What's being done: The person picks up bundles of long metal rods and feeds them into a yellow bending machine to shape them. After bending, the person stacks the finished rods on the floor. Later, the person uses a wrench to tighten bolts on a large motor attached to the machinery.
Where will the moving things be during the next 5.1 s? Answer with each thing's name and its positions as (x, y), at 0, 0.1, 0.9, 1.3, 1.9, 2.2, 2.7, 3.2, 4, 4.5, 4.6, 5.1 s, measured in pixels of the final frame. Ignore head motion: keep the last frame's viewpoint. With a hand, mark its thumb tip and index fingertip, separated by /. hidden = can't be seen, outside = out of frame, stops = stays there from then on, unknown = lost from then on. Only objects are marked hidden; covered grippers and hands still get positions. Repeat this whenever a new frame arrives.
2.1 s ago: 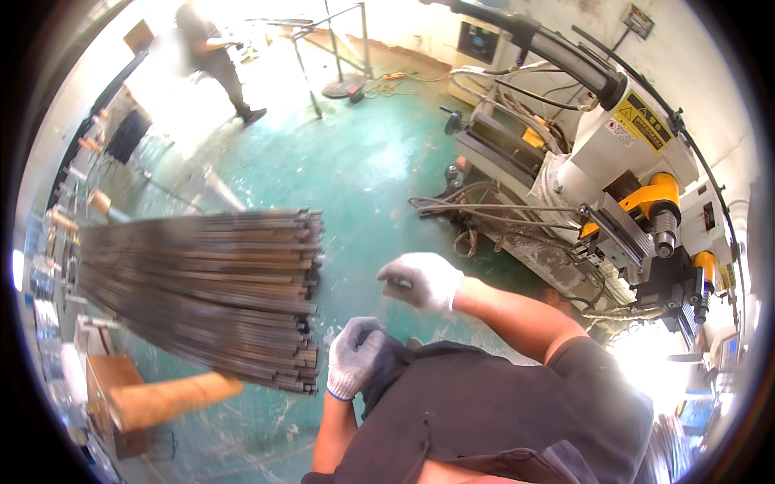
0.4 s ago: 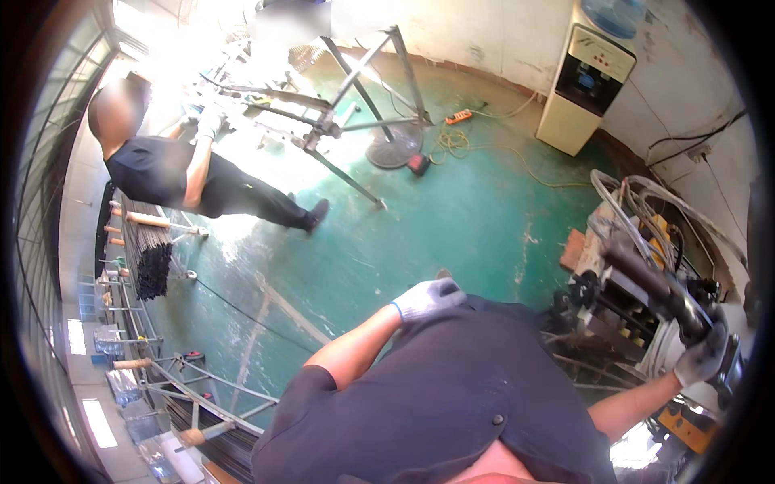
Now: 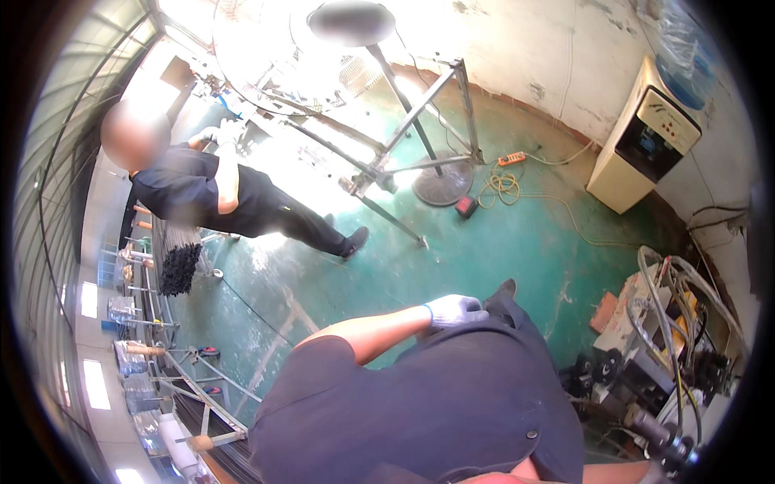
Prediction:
left hand: (489, 313)/(480, 313) (482, 302)/(471, 298) (497, 210)/(489, 209) (538, 197)/(531, 193) (675, 202)/(673, 201) (709, 187)/(708, 187) (707, 174)/(704, 176) (740, 232)/(738, 232) (747, 288)/(744, 289) unknown
right hand: (686, 423)/(689, 416) (664, 397)/(665, 392) (564, 271)/(564, 282) (578, 262)/(575, 274) (659, 265)/(655, 275) (681, 263)/(677, 272) (696, 250)/(692, 260) unknown

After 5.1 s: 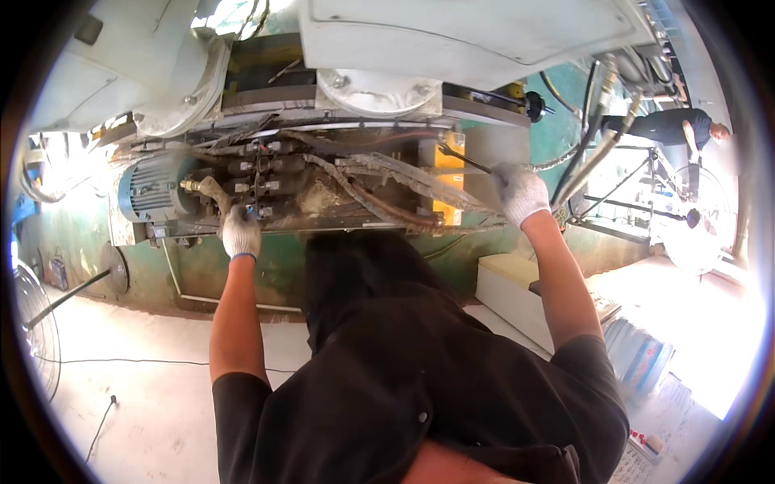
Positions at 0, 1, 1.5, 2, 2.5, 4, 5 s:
dark metal wrench: (470, 162) (329, 110) hidden hidden hidden (352, 119) (324, 116)
left hand: (250, 211)/(247, 211) (260, 192)/(248, 188) stops
right hand: (493, 175)/(496, 174) (339, 99)/(344, 97) (328, 106)/(330, 105) (322, 102)/(326, 100) (325, 105)/(330, 105) (377, 119)/(381, 116) (335, 106)/(340, 105)

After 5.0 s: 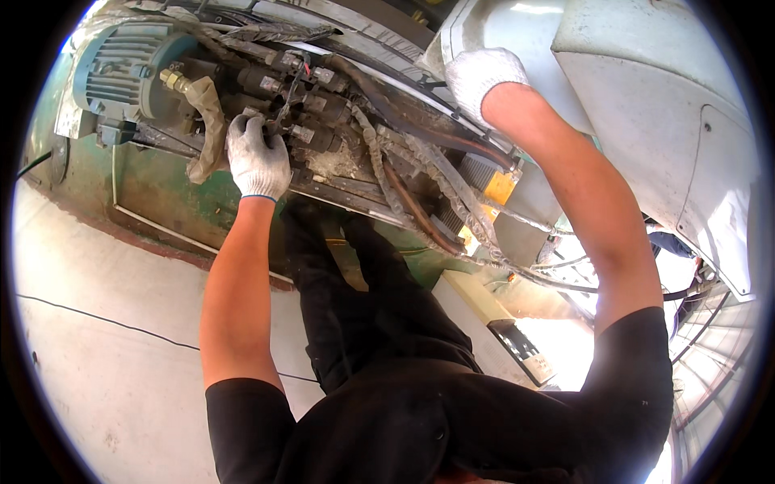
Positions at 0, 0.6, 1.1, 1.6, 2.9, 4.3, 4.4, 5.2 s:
dark metal wrench: (438, 83) (456, 111) (423, 115) (458, 130) hidden (459, 122) (462, 120) (440, 80)
right hand: (467, 85)/(466, 84) (476, 119)/(478, 121) (427, 138)/(428, 139) (485, 154)/(484, 148) (458, 108)/(460, 109) (486, 145)/(485, 133) (489, 139)/(488, 130) (462, 76)/(465, 77)

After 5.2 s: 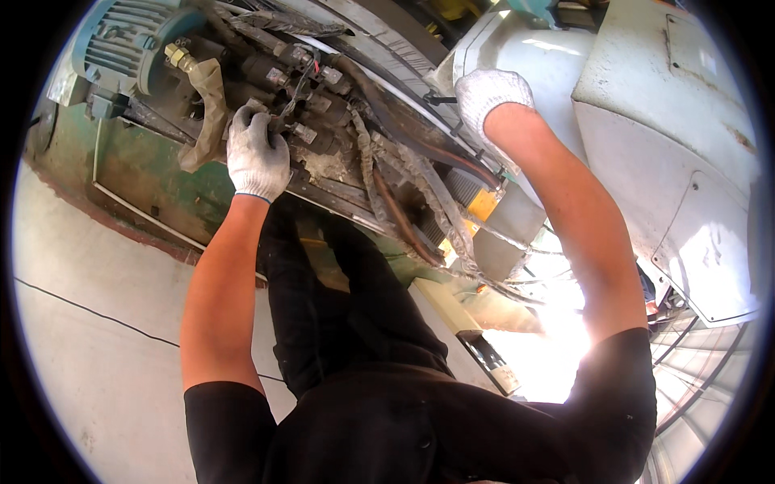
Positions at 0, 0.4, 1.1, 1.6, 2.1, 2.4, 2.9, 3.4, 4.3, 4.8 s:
dark metal wrench: (448, 99) (443, 99) (444, 126) (445, 140) (520, 204) (522, 193) (523, 182) (516, 197) (522, 198) (514, 183)
left hand: (272, 135)/(270, 120) (273, 136)/(270, 121) (268, 135)/(264, 122) (263, 138)/(261, 122) (257, 132)/(258, 121) (257, 134)/(257, 119) (256, 134)/(255, 120) (252, 137)/(252, 122) (256, 131)/(255, 117) (258, 131)/(257, 116)
right hand: (471, 98)/(472, 100) (463, 96)/(467, 98) (473, 128)/(475, 132) (449, 157)/(455, 160) (529, 221)/(529, 218) (533, 207)/(535, 209) (534, 202)/(531, 203) (523, 210)/(525, 212) (539, 218)/(535, 208) (532, 197)/(530, 196)

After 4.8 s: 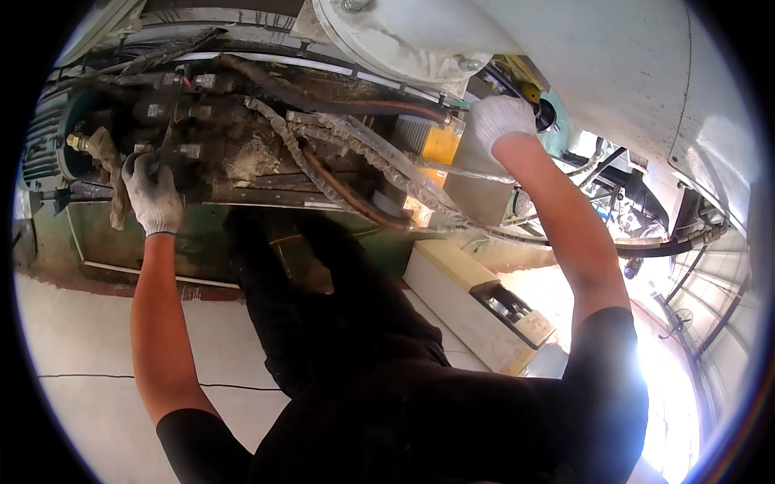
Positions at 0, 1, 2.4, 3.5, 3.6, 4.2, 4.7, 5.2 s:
dark metal wrench: (460, 108) (450, 127) (444, 99) hidden hidden (444, 98) (446, 100) (471, 127)
right hand: (486, 118)/(487, 118) (457, 147)/(459, 148) (465, 106)/(467, 104) (462, 103)/(463, 101) (462, 104)/(463, 102) (467, 111)/(466, 111) (468, 110)/(469, 109) (492, 145)/(490, 142)

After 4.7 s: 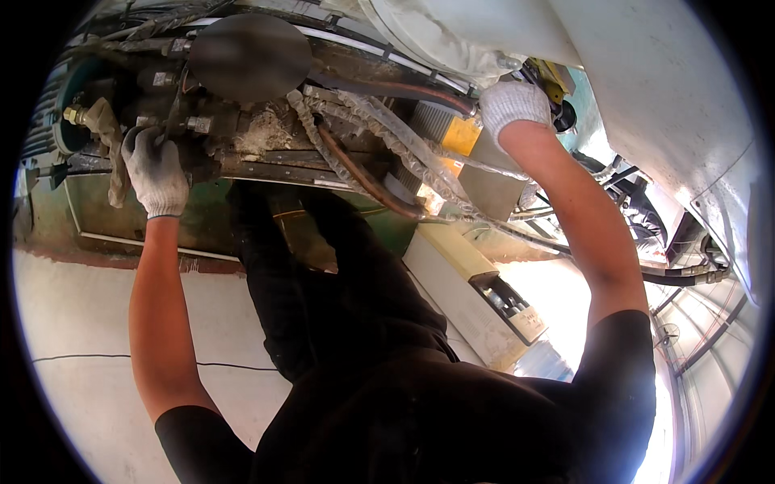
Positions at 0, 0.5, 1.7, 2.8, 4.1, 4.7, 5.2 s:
dark metal wrench: (476, 93) (493, 120) (495, 107) (488, 100) (494, 103) (481, 97) (485, 121)
right hand: (498, 107)/(497, 105) (512, 142)/(510, 138) (524, 120)/(525, 120) (516, 116)/(518, 118) (527, 115)/(527, 116) (504, 104)/(508, 108) (495, 141)/(498, 143)

